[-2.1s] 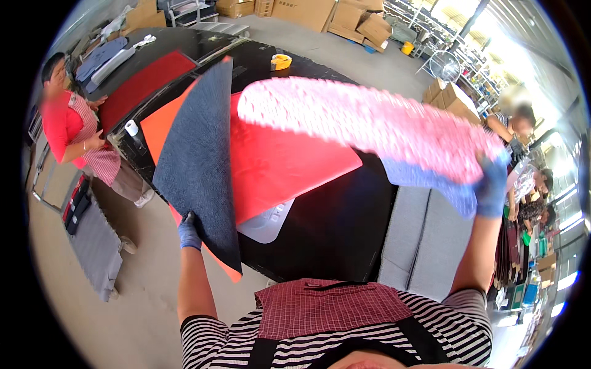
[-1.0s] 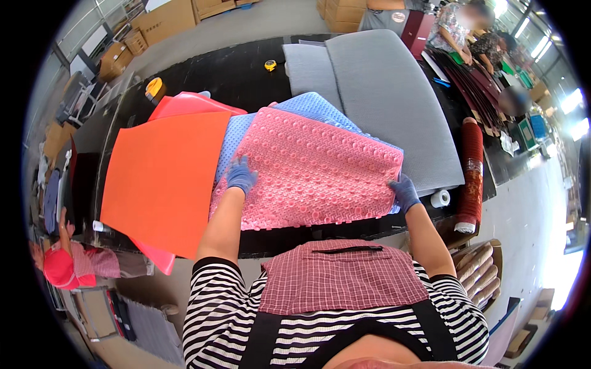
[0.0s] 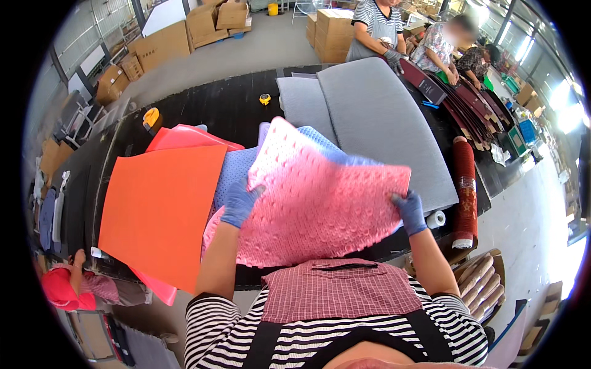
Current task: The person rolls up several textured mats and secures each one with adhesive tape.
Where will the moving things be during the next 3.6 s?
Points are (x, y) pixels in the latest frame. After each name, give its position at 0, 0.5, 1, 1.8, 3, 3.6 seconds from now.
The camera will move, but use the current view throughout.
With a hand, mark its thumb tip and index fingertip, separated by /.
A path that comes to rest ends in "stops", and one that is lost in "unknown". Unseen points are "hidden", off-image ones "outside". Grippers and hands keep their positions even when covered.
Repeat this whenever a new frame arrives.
pink textured bath mat: (314, 203) (300, 136) (287, 124) (290, 197) (290, 187) (295, 177)
blue textured bath mat: (319, 143) (501, 209) (451, 201) (366, 171) (310, 218) (310, 218)

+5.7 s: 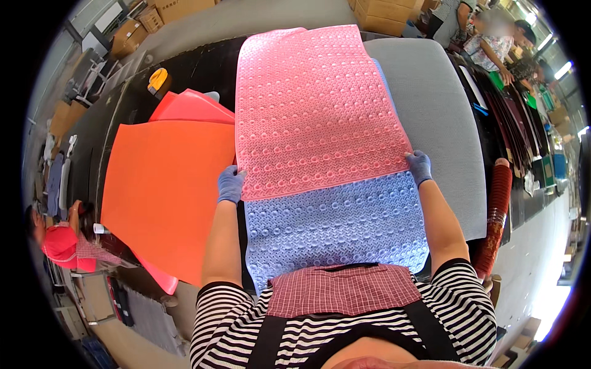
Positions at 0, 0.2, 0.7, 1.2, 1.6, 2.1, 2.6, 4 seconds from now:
left hand: (244, 172)/(240, 172) (244, 172)/(239, 172) (245, 175)/(240, 172) (242, 176)/(238, 174) (242, 177)/(237, 174) (237, 248)/(233, 244) (259, 291)/(255, 277) (327, 271)/(324, 248)
right hand: (402, 154)/(406, 159) (406, 146)/(409, 151) (394, 124)/(397, 130) (385, 105)/(388, 111) (384, 114)/(390, 116) (432, 236)/(430, 239) (420, 260)/(417, 253) (363, 264)/(363, 240)

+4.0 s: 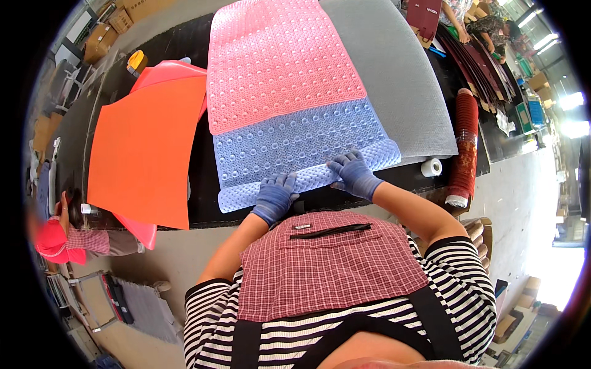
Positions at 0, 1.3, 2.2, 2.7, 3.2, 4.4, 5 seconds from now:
blue textured bath mat: (303, 152) (301, 156) (302, 153) (303, 151) (299, 149) (298, 142) (291, 129)
left hand: (297, 196)/(291, 172) (277, 205)/(272, 194) (268, 193)/(261, 186) (265, 189)/(260, 183) (268, 189)/(262, 182) (268, 159)/(261, 144) (267, 133)/(262, 120)
right hand: (333, 186)/(329, 161) (348, 173)/(359, 169) (355, 167)/(362, 156) (354, 168)/(359, 157) (352, 161)/(357, 152) (322, 137)/(322, 129) (310, 120)/(311, 106)

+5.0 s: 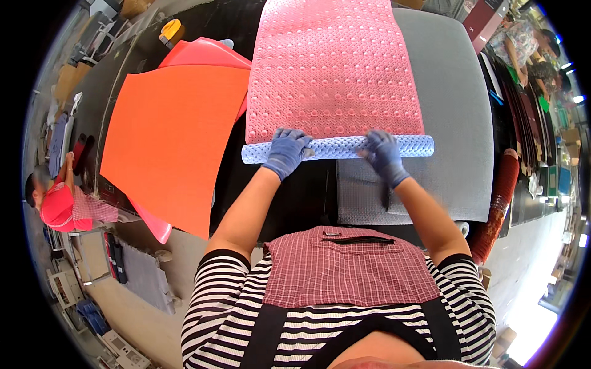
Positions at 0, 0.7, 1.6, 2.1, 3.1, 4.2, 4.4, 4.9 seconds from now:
pink textured bath mat: (332, 74) (338, 55) (336, 85) (333, 76) (335, 57) (338, 64) (334, 63) (337, 52)
blue textured bath mat: (337, 148) (336, 118) (347, 176) (344, 157) (342, 121) (342, 125) (344, 118) (346, 104)
left hand: (313, 153)/(311, 137) (316, 112)/(309, 104) (321, 187)/(320, 171) (322, 170)/(325, 140) (313, 138)/(314, 112) (322, 147)/(322, 109) (322, 134)/(323, 96) (317, 109)/(324, 91)
right hand: (362, 152)/(367, 137) (355, 117)/(361, 104) (376, 181)/(374, 166) (360, 175)/(360, 139) (369, 130)/(369, 113) (360, 137)/(356, 108) (361, 135)/(356, 99) (368, 121)/(361, 84)

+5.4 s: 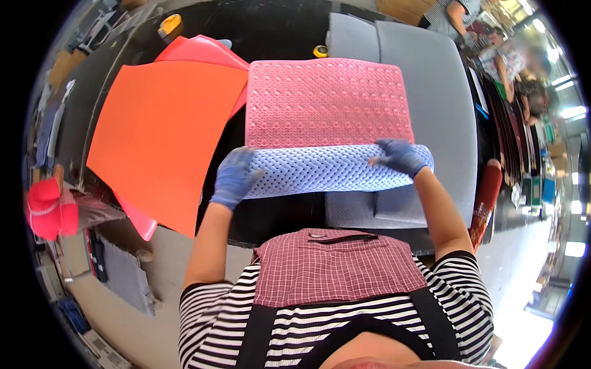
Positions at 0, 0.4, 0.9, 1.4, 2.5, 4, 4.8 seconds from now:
pink textured bath mat: (328, 103) (327, 102) (330, 97) (333, 91) (343, 169) (337, 168) (335, 171)
blue textured bath mat: (323, 170) (330, 169) (328, 159) (332, 100) (331, 148) (283, 146) (279, 148)
whitish roll of clear tape: (448, 234) (448, 234) (448, 234) (448, 234) (448, 234) (347, 132) (360, 131)
left hand: (262, 174)/(254, 149) (241, 159)/(239, 148) (280, 155)/(268, 132) (319, 136)/(314, 108) (321, 194)/(331, 150) (335, 188)/(338, 145) (345, 128)/(345, 132)
right hand: (371, 161)/(378, 145) (420, 148)/(417, 141) (359, 144)/(366, 134) (351, 95)/(357, 101) (358, 188)/(347, 153) (347, 130)/(344, 125) (356, 132)/(351, 125)

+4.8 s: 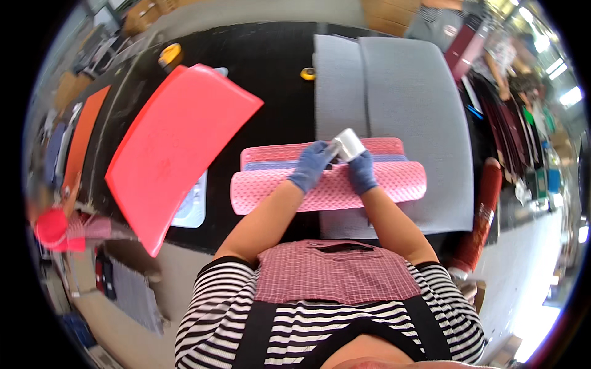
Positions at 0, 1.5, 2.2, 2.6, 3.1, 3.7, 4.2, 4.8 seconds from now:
pink textured bath mat: (329, 184) (330, 182) (328, 134) (322, 109) (310, 101) (295, 199) (295, 180) (280, 133)
whitish roll of clear tape: (348, 145) (340, 161) (330, 112) (335, 100) (327, 79) (311, 173) (306, 169) (267, 111)
left hand: (335, 144)/(336, 148) (319, 174)/(315, 161) (317, 155)/(317, 116) (299, 107)/(287, 84) (260, 104)/(246, 95) (243, 225)/(227, 212) (292, 212)/(272, 177) (269, 158)/(253, 120)
right hand: (347, 148)/(342, 141) (337, 158)/(335, 148) (327, 116)/(329, 106) (331, 100)/(331, 90) (325, 81)/(325, 75) (309, 168)/(305, 161) (303, 163)/(298, 155) (268, 120)/(264, 112)

